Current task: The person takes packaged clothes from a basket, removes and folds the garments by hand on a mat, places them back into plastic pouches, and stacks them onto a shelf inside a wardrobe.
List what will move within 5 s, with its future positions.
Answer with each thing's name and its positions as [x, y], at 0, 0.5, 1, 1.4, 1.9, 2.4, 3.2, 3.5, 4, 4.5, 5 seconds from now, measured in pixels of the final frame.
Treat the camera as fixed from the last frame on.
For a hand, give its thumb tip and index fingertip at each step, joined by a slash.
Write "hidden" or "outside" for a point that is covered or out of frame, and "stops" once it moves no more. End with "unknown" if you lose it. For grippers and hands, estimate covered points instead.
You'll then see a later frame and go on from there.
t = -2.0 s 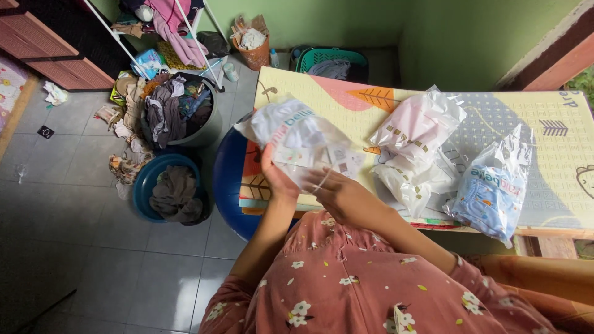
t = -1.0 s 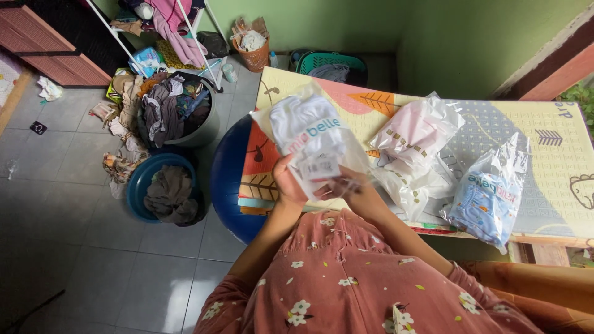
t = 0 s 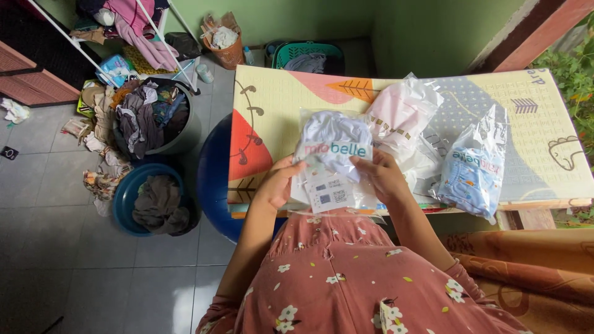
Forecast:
plastic pouch of white clothes with QR label: [334, 161] [367, 140] [579, 212] outside outside outside outside outside outside outside outside
clear miabelle pouch for blue clothes: [475, 167] [475, 167] [475, 167] [475, 167] [475, 167] [475, 167] [475, 167] [475, 167] [475, 167] outside outside
blue patterned baby pants: [471, 181] [471, 181] [471, 181] [471, 181] [471, 181] [471, 181] [471, 181] [471, 181] [471, 181] outside outside
left hand: [303, 165]/[311, 158] [330, 166]/[326, 136] [437, 166]/[449, 153] [515, 201]/[516, 186] [578, 283]/[564, 312] outside [516, 190]/[511, 187] [478, 159]/[474, 159] [552, 108]/[536, 103] [557, 134]/[522, 106] [556, 105]/[542, 91]
right hand: [353, 159]/[348, 152] [381, 171]/[395, 137] [523, 208]/[520, 199] outside outside outside outside outside outside outside outside

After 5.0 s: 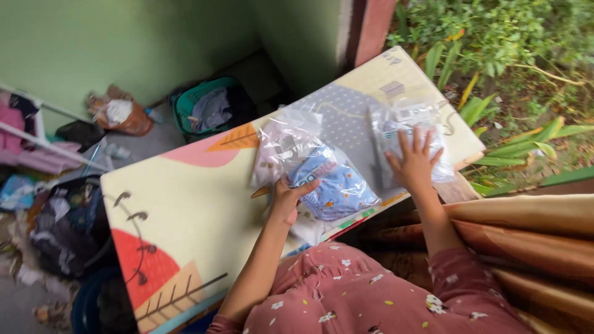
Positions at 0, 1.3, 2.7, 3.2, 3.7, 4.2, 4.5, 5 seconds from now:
plastic pouch of white clothes with QR label: [408, 142] outside stops
clear miabelle pouch for blue clothes: [323, 172] [135, 253] [115, 323] [124, 304] [128, 302] [93, 281] [38, 274] [33, 300]
blue patterned baby pants: [332, 184] [134, 263] [102, 327] [110, 313] [130, 300] [166, 237] [191, 237] [171, 279]
left hand: [316, 185]/[309, 167] [65, 301]/[85, 272] outside/[50, 291] outside/[54, 283] [27, 314]/[67, 285] outside/[24, 311] outside outside
right hand: [384, 154]/[398, 132] [173, 262]/[173, 247] [134, 333]/[142, 299] [153, 302]/[159, 289] [165, 269]/[162, 273] [199, 235]/[191, 234] [221, 222]/[212, 217] [181, 264]/[195, 231]

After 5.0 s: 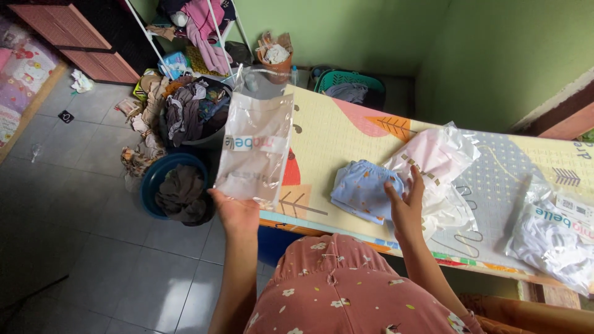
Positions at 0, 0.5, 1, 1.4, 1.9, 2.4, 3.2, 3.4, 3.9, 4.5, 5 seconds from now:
clear miabelle pouch for blue clothes: [255, 141] [350, 156] [348, 150] [271, 114] [299, 127] [217, 100] [227, 107] [224, 109] [160, 131] [163, 132] [244, 122]
blue patterned baby pants: [366, 190] [394, 193] [394, 193] [360, 181] [350, 183] [277, 150] [266, 158] [265, 159] [221, 168] [220, 177] [251, 204]
blue patterned baby shirt: hidden hidden hidden hidden [375, 176] [351, 169] [407, 128] [377, 102] [307, 168] [312, 175] [281, 176]
left hand: [208, 186]/[233, 165] [300, 192]/[309, 190] [308, 199]/[308, 190] [273, 172]/[268, 154] [336, 185]/[304, 146] [266, 153]/[232, 122] [249, 156]/[234, 127] [246, 157]/[232, 128] [201, 171]/[176, 150] [201, 177]/[181, 151] [226, 196]/[251, 188]
right hand: [389, 184]/[411, 167] [349, 199]/[351, 186] [377, 189]/[376, 182] [366, 195]/[391, 163] [346, 211]/[347, 184] [361, 184]/[365, 166] [460, 76]/[447, 80] [410, 60]/[397, 58] [321, 172]/[320, 168] [374, 137]/[381, 141] [247, 206]/[260, 205]

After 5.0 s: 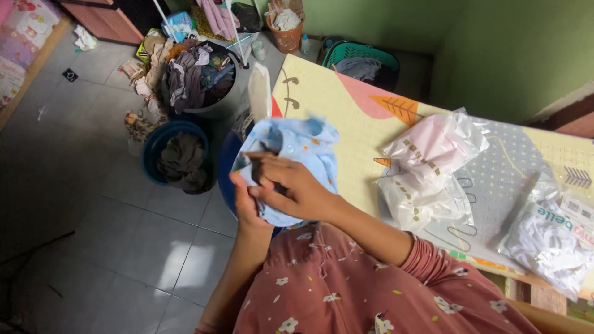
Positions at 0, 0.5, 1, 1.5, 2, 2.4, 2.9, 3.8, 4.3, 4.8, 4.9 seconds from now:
clear miabelle pouch for blue clothes: [258, 97] [101, 80] [63, 43] [102, 33] outside outside outside outside outside [326, 52] [326, 52]
blue patterned baby pants: [265, 186] [155, 181] [184, 124] [284, 90] [296, 81] [306, 53] [364, 22] [380, 36] stops
blue patterned baby shirt: [297, 158] [181, 166] [196, 120] [271, 102] [286, 89] [293, 59] [351, 27] [380, 37] stops
left hand: [238, 177]/[265, 168] [116, 161]/[128, 142] [84, 85]/[89, 69] [105, 57]/[111, 52] [197, 4]/outside outside outside outside outside outside outside
right hand: [260, 190]/[274, 188] [198, 196]/[193, 120] [187, 113]/[179, 96] [233, 52]/[234, 44] [254, 14]/[258, 12] outside outside outside outside outside outside

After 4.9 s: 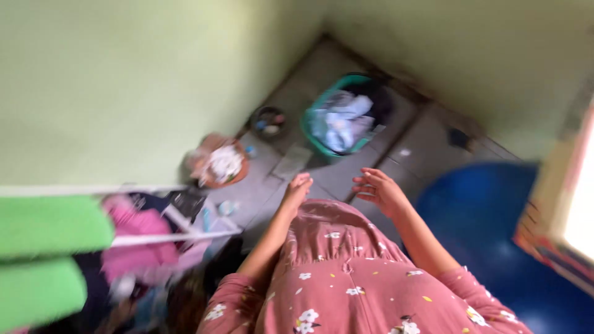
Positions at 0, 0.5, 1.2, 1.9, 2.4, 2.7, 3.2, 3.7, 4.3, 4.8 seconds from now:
left hand: [312, 181]/[311, 176] [523, 262]/[521, 254] outside outside outside outside outside outside outside outside
right hand: [370, 175]/[363, 170] outside outside outside outside outside outside outside outside outside

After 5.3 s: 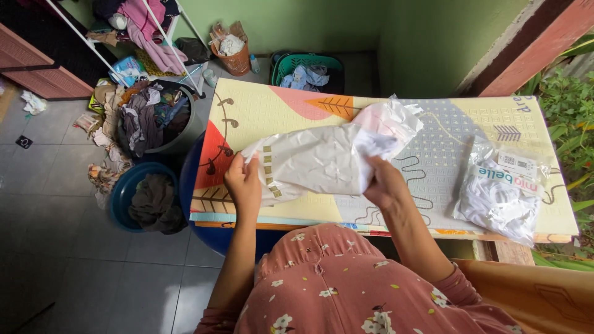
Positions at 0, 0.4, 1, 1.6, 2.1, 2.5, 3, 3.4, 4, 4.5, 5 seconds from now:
clear miabelle pouch with white backing: [304, 164] [283, 168] [244, 184] [201, 195] [201, 195] [201, 195] [202, 170] [114, 154] [8, 56] [35, 27] outside
white baby garment: [369, 150] [373, 155] [373, 166] [319, 172] [307, 170] [276, 141] [49, 152] [51, 187] [76, 143] [90, 115] [97, 35]
left hand: [256, 155]/[256, 155] [234, 158]/[233, 161] [249, 173]/[242, 165] [301, 172]/[313, 163] [220, 147]/[241, 125] [166, 125]/[191, 95] outside outside [15, 122]/[26, 113] [45, 78]/[51, 74] [66, 10]/[77, 11]
right hand: [369, 154]/[359, 148] [391, 148]/[371, 142] [405, 153]/[387, 138] [349, 184]/[348, 157] [367, 184]/[366, 159] [347, 150]/[340, 121] [259, 199]/[244, 152] [208, 185]/[199, 165] [146, 122]/[147, 122] [130, 91]/[147, 80] [150, 45]/[165, 43]

